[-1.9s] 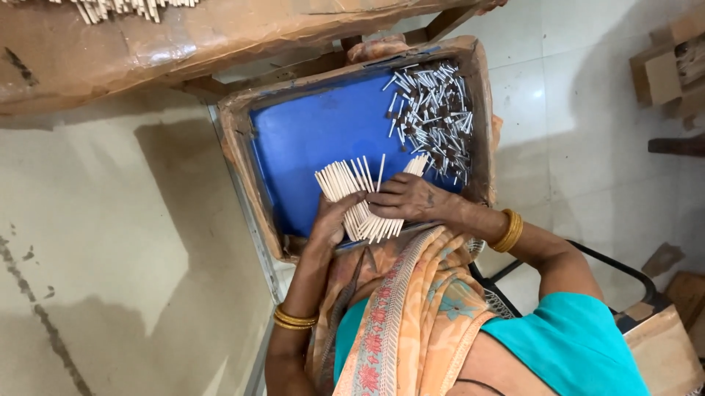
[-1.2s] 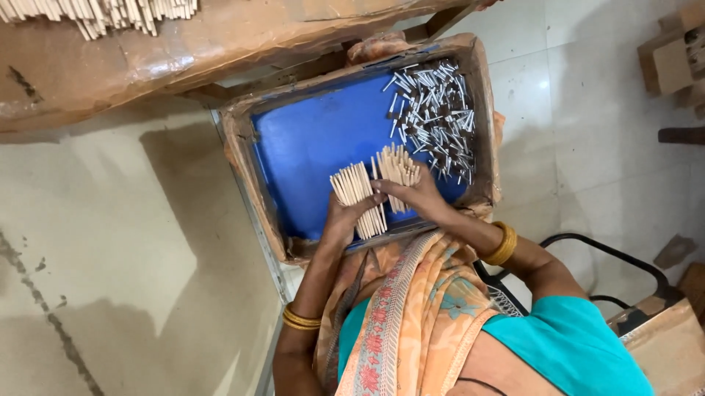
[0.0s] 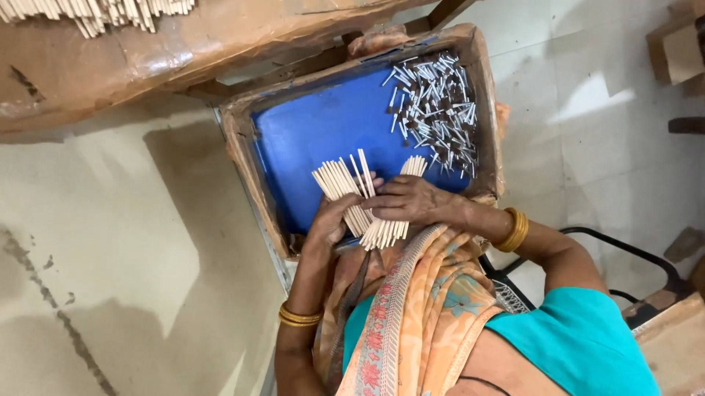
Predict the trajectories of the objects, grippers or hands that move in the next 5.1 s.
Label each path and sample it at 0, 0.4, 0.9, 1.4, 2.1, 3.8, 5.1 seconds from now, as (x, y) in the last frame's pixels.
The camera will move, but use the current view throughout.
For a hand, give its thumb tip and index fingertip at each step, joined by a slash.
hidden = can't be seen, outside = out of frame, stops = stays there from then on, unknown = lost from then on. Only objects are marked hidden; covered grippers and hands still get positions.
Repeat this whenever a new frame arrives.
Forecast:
thick bundle of wooden handles: (394, 207) (391, 194) (396, 200) (409, 165) (410, 175) (405, 184) (395, 200)
fanned bunch of wooden handles: (344, 192) (342, 186) (346, 192) (347, 190) (352, 193) (337, 205) (359, 188)
left hand: (358, 196)/(368, 176) (359, 201)/(369, 166) (359, 201)/(363, 180) (367, 197)/(367, 158) (369, 199)/(373, 177) (341, 201)/(347, 180) (373, 201)/(375, 182)
right hand: (393, 215)/(380, 211) (388, 199)/(366, 192) (389, 204)/(378, 199) (394, 174)/(394, 164) (399, 187)/(397, 172) (397, 203)/(392, 186) (392, 198)/(386, 181)

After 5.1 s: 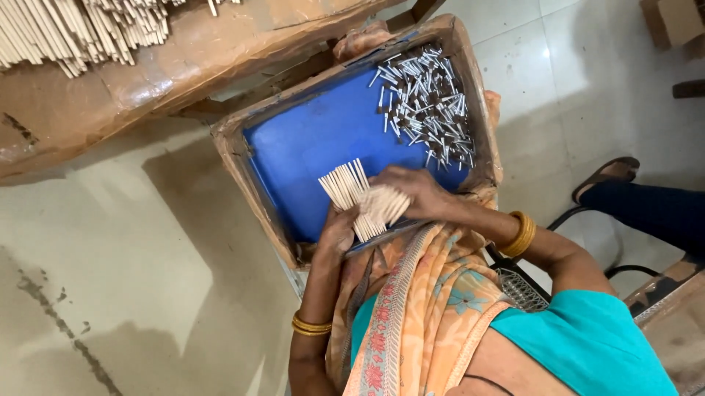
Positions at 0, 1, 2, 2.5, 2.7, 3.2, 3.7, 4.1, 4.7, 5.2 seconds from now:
thick bundle of wooden handles: (386, 204) (392, 209) (404, 169) (388, 212) (389, 212) (399, 171) (373, 171) (401, 176) (380, 213) (388, 178)
fanned bunch of wooden handles: (351, 195) (345, 198) (349, 203) (342, 196) (342, 196) (344, 201) (352, 202) (352, 203) (335, 198) (334, 199)
left hand: (366, 205)/(366, 186) (366, 208)/(368, 182) (366, 200)/(369, 177) (363, 212)/(368, 180) (365, 210)/(368, 182) (363, 206)/(364, 168) (371, 202)/(363, 181) (364, 204)/(370, 178) (360, 210)/(362, 179) (350, 200)/(354, 169)
right hand: (383, 202)/(375, 186) (391, 211)/(375, 199) (390, 188)/(387, 170) (389, 209)/(374, 206) (390, 211)/(374, 208) (386, 189)/(382, 167) (368, 192)/(364, 172) (398, 201)/(390, 166) (381, 208)/(365, 203) (377, 197)/(379, 173)

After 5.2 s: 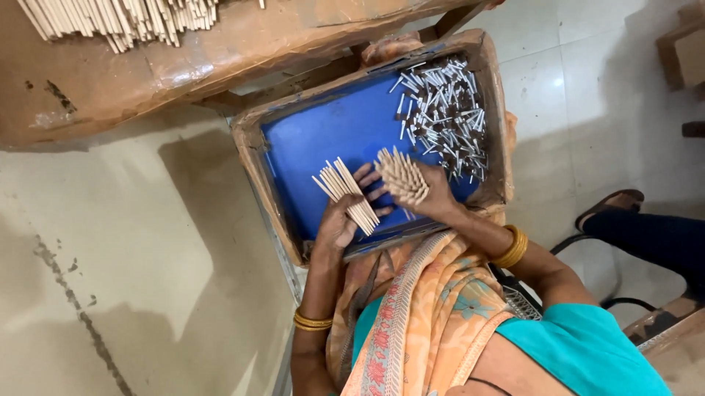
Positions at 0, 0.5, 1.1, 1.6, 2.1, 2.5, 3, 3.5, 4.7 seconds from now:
thick bundle of wooden handles: (402, 179) (405, 171) (396, 213) (393, 169) (395, 214) (398, 167) (407, 178) (397, 214) (404, 163)
fanned bunch of wooden handles: (347, 195) (360, 198) (357, 191) (366, 198) (359, 191) (364, 199) (366, 202) (356, 190) hidden
left hand: (363, 197)/(369, 167) (380, 198)/(379, 170) (379, 207)/(383, 174) (380, 201)/(377, 183) (380, 205)/(384, 171) (376, 203)/(380, 174) (374, 205)/(382, 174) (374, 210)/(384, 176) (388, 234)/(383, 221)
right hand: (389, 197)/(393, 173) (393, 193)/(395, 165) (401, 208)/(382, 199) (386, 192)/(384, 173) (397, 209)/(377, 202) (386, 195)/(401, 166) (398, 203)/(394, 172) (394, 213)/(381, 198) (394, 192)/(391, 170)

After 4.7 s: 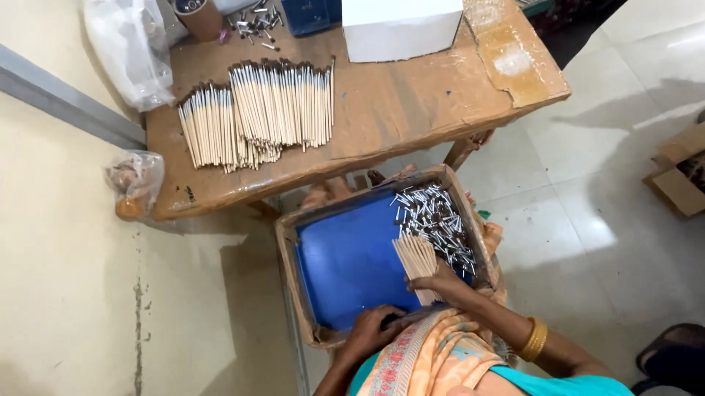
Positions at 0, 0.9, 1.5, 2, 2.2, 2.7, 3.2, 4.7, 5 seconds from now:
thick bundle of wooden handles: (419, 265) (406, 121) (413, 139) (422, 168) (453, 186) (486, 125) (484, 124) (464, 58) (450, 64)
white cardboard box: (401, 26) (401, 26) (401, 26) (401, 26) (401, 26) (444, 44) (434, 74) (360, 50) (372, 46)
left hand: (406, 324)/(403, 314) (441, 143)/(419, 94) (439, 149)/(406, 96) (423, 173)/(436, 159) (440, 175)/(459, 139) (439, 39)/(411, 12) (421, 82)/(388, 65) (339, 131)/(352, 124) (347, 124)/(359, 119)
right hand: (412, 289)/(410, 272) (408, 170)/(401, 132) (398, 170)/(398, 137) (406, 241)/(406, 228) (426, 250)/(439, 245) (461, 116)/(475, 116) (457, 116)/(470, 114) (446, 46)/(456, 49) (428, 56)/(437, 57)

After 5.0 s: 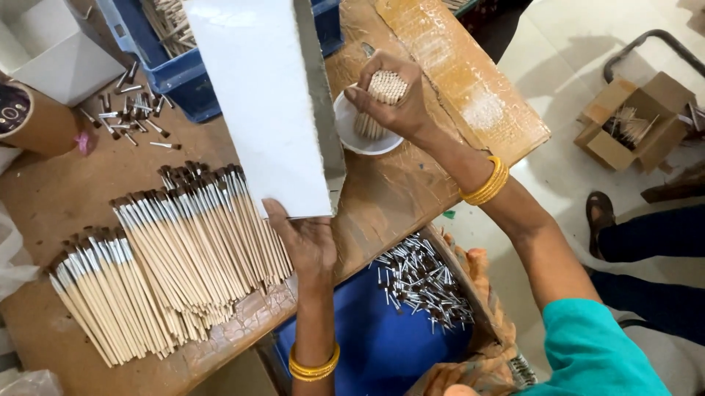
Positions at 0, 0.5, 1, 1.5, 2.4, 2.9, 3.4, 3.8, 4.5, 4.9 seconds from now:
thick bundle of wooden handles: (381, 99) (387, 97) (443, 58) (463, 45) (511, 77) (503, 227) (359, 333) (369, 357) (387, 376) (338, 353)
white cardboard box: (268, 101) (291, 102) (304, 106) (361, 122) (347, 119) (325, 135) stops
left hand: (266, 208)/(279, 183) (279, 201)/(288, 176) (297, 196)/(257, 176) (371, 194)/(308, 164) (379, 195)/(308, 167) (417, 285)/(427, 270) (379, 344)/(378, 320) (386, 369)/(384, 357) outside/(419, 372) (366, 362)/(354, 342)
right hand: (349, 93)/(361, 91) (357, 86)/(368, 87) (423, 28)/(434, 30) (450, 13)/(459, 12) (502, 64)/(520, 56) (491, 222)/(493, 213) (397, 369)/(389, 380) (375, 276)/(350, 269) outside/(356, 381) (357, 296)/(355, 283)

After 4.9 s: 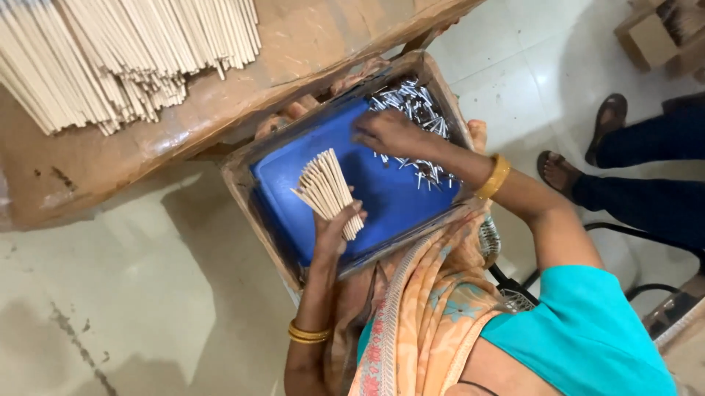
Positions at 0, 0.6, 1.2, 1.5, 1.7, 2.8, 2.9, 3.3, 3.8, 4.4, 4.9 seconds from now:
thick bundle of wooden handles: (331, 194) (323, 192) (325, 201) (364, 206) (327, 201) (329, 198) (326, 193) (325, 199) (323, 210) (351, 216) (338, 211)
single wooden brush handle: hidden (343, 177) (359, 194) (372, 180) (360, 200) (293, 239) stops
single wooden brush handle: hidden hidden hidden hidden hidden hidden hidden (350, 198) (350, 211) (375, 210) (365, 213)
brush head with metal ferrule: hidden hidden hidden hidden hidden hidden outside (280, 47) (384, 153) (384, 177) (375, 171)
left hand: (358, 205)/(348, 188) (348, 199)/(339, 188) (352, 212)/(351, 201) (374, 214)/(363, 197) (358, 214)/(354, 205) (352, 205)/(346, 201) (348, 202)/(341, 195) (350, 209)/(337, 197) (349, 219)/(350, 211) (374, 229)/(368, 210) (368, 218)/(361, 212)
right hand: (358, 145)/(357, 134) (368, 143)/(369, 139) (383, 145)/(377, 149) (378, 158)/(377, 161) (383, 161)/(380, 159) outside outside (245, 36)/(247, 45) (387, 142)/(381, 149) (381, 178)/(382, 182) (375, 175)/(374, 177)

